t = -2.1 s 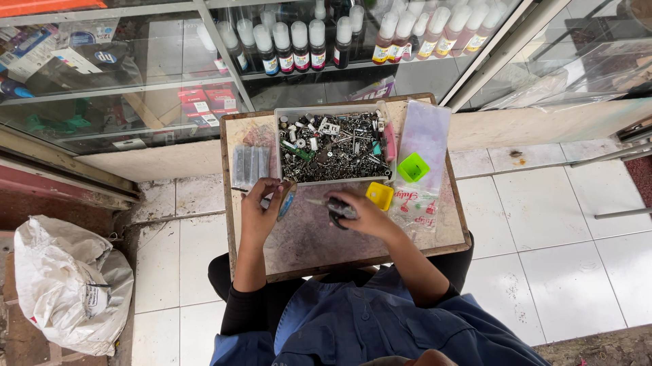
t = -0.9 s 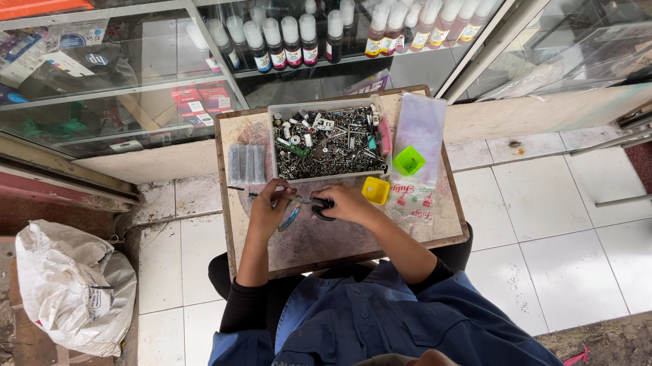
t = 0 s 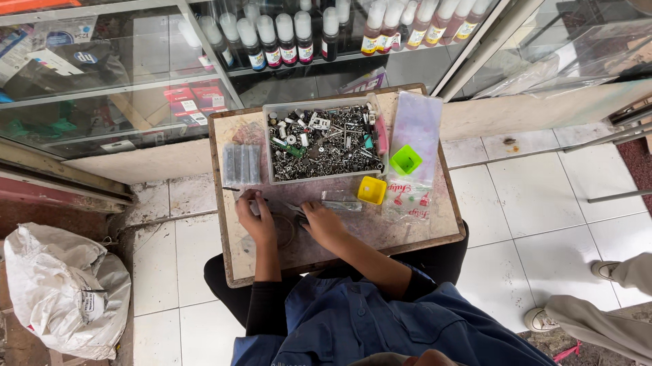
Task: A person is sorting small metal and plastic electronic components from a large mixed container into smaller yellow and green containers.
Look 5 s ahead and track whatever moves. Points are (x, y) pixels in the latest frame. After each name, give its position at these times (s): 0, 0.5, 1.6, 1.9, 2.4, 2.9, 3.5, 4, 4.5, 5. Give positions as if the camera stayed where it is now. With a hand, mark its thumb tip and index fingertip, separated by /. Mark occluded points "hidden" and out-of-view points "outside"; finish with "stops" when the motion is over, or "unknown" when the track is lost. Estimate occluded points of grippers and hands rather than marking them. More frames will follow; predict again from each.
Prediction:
left hand: (255, 194)/(257, 194) (304, 206)/(304, 208) (329, 196)/(326, 187) (330, 197)/(328, 194) (331, 205)/(336, 202) (329, 214)/(332, 209) (328, 213)/(331, 209) (330, 213)/(332, 211) stops
right hand: (305, 224)/(304, 206) (309, 213)/(308, 206) (360, 209)/(360, 204) (340, 225)/(341, 223) (342, 228)/(341, 225) (350, 220)/(349, 219) (355, 210)/(354, 206) (347, 203)/(347, 201) (343, 201)/(342, 198) (343, 203)/(342, 206)

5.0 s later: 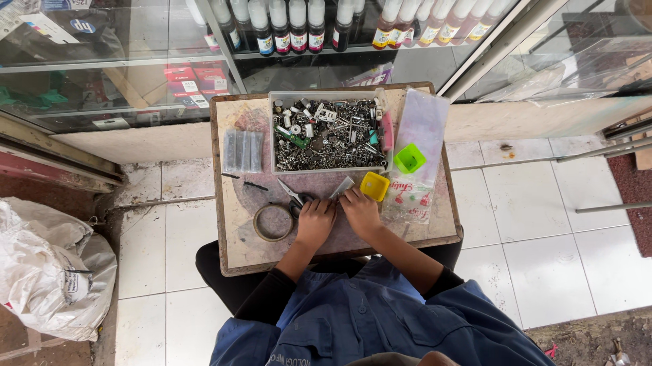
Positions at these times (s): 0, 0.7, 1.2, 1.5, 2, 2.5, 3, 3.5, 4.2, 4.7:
small plastic packet of parts: (341, 188) (341, 188) (335, 196) (344, 205) (339, 206) (337, 203) (324, 198) (231, 145) (238, 145) (240, 144)
left hand: (333, 205)/(333, 204) (331, 204)/(333, 202) (323, 201)/(322, 198) (332, 209)/(331, 208) (343, 215)/(339, 210) (341, 216)/(338, 213) (321, 210)/(317, 205) (240, 154)/(233, 153) (245, 153)/(240, 154) (239, 149)/(233, 133)
right hand: (345, 198)/(343, 201) (347, 211)/(347, 206) (353, 204)/(346, 202) (347, 198)/(349, 198) (337, 199)/(345, 205) (336, 195)/(342, 200) (344, 190)/(341, 201) (351, 205)/(344, 212) (350, 208)/(343, 217) (348, 209)/(342, 217)

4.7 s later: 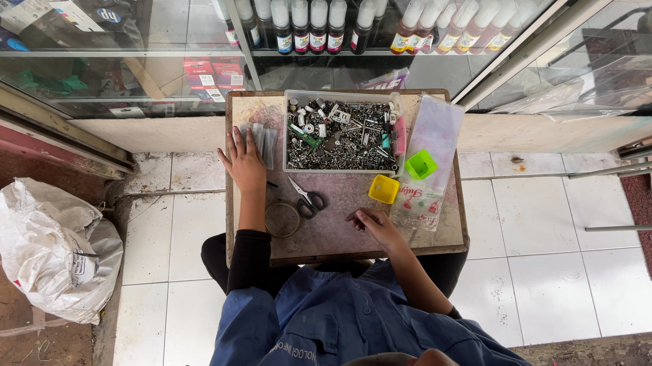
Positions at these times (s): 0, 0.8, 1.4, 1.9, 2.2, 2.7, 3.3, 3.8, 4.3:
small yellow container: (383, 189) (383, 189) (383, 189) (383, 189) (378, 190) (343, 195) stops
left hand: (253, 144)/(247, 129) (255, 150)/(242, 132) (304, 217)/(299, 200) (307, 215)/(304, 201) (307, 216)/(305, 202) (340, 215)/(329, 188) (327, 200)/(322, 184) (355, 159)/(351, 142) (349, 147)/(341, 141)
right hand: (357, 211)/(350, 218) (363, 210)/(355, 217) (405, 210)/(415, 187) (416, 215)/(412, 203) (390, 206)/(389, 188) (360, 167)/(357, 164) (357, 148)/(361, 145) (373, 145)/(372, 140) (378, 144)/(375, 139)

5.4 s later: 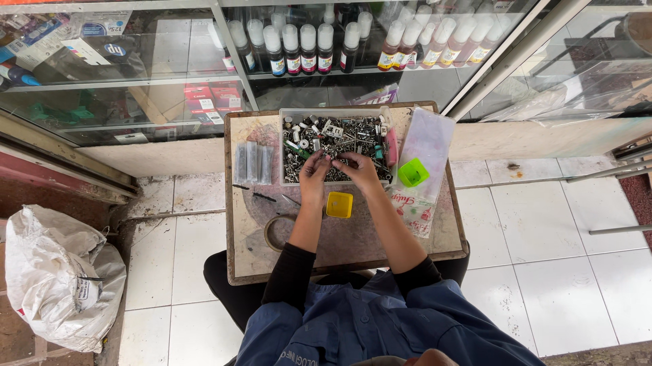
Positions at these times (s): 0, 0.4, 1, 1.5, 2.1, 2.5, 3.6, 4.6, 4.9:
clump of small metal screws: (330, 159) (330, 162) (327, 163) (331, 178) (330, 206) (324, 212) stops
left hand: (328, 158)/(322, 150) (328, 159)/(322, 151) (332, 165)/(328, 155) (329, 182)/(325, 169) (328, 208)/(325, 196) (320, 211)/(319, 204) stops
right hand: (332, 160)/(334, 156) (334, 162)/(337, 161) (328, 154)/(325, 150) (334, 171)/(329, 165) (345, 192)/(341, 193) (337, 199)/(333, 195) (334, 207)/(333, 200) (335, 203)/(335, 203) (342, 196)/(337, 198)

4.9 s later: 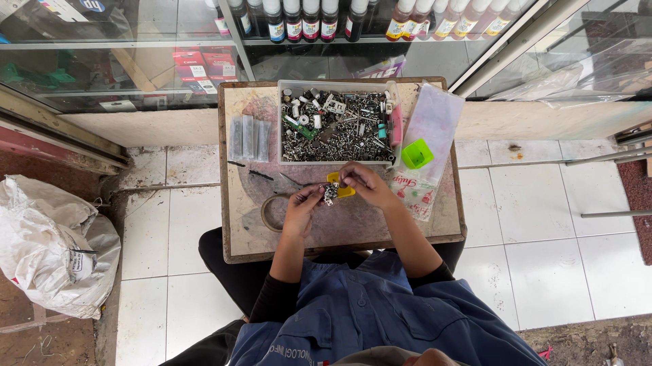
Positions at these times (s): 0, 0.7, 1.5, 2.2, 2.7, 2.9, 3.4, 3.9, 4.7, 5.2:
right hand: (346, 177)/(340, 179) (333, 194)/(331, 185) (331, 194)/(331, 190) (333, 192)/(333, 189) (333, 190)/(331, 190) (334, 192)/(333, 190) (339, 189)/(342, 188) (345, 180)/(342, 175) (354, 152)/(352, 144) (336, 178)/(335, 176)

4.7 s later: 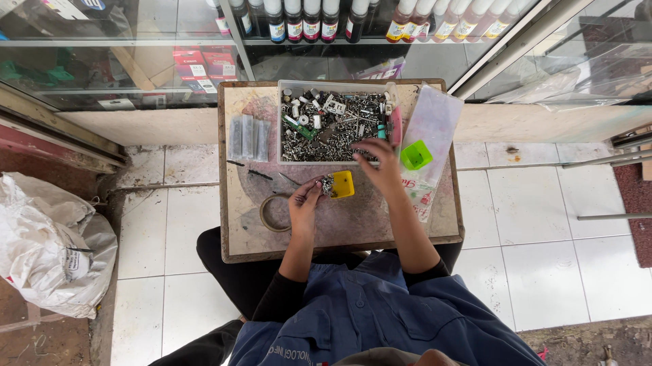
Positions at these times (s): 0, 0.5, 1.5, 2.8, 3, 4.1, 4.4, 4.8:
right hand: (353, 154)/(351, 146) (335, 180)/(334, 177) (338, 179)/(336, 173) (329, 187)/(328, 177) (331, 187)/(332, 183) (341, 168)/(338, 167) (335, 182)/(332, 174) (351, 166)/(343, 166)

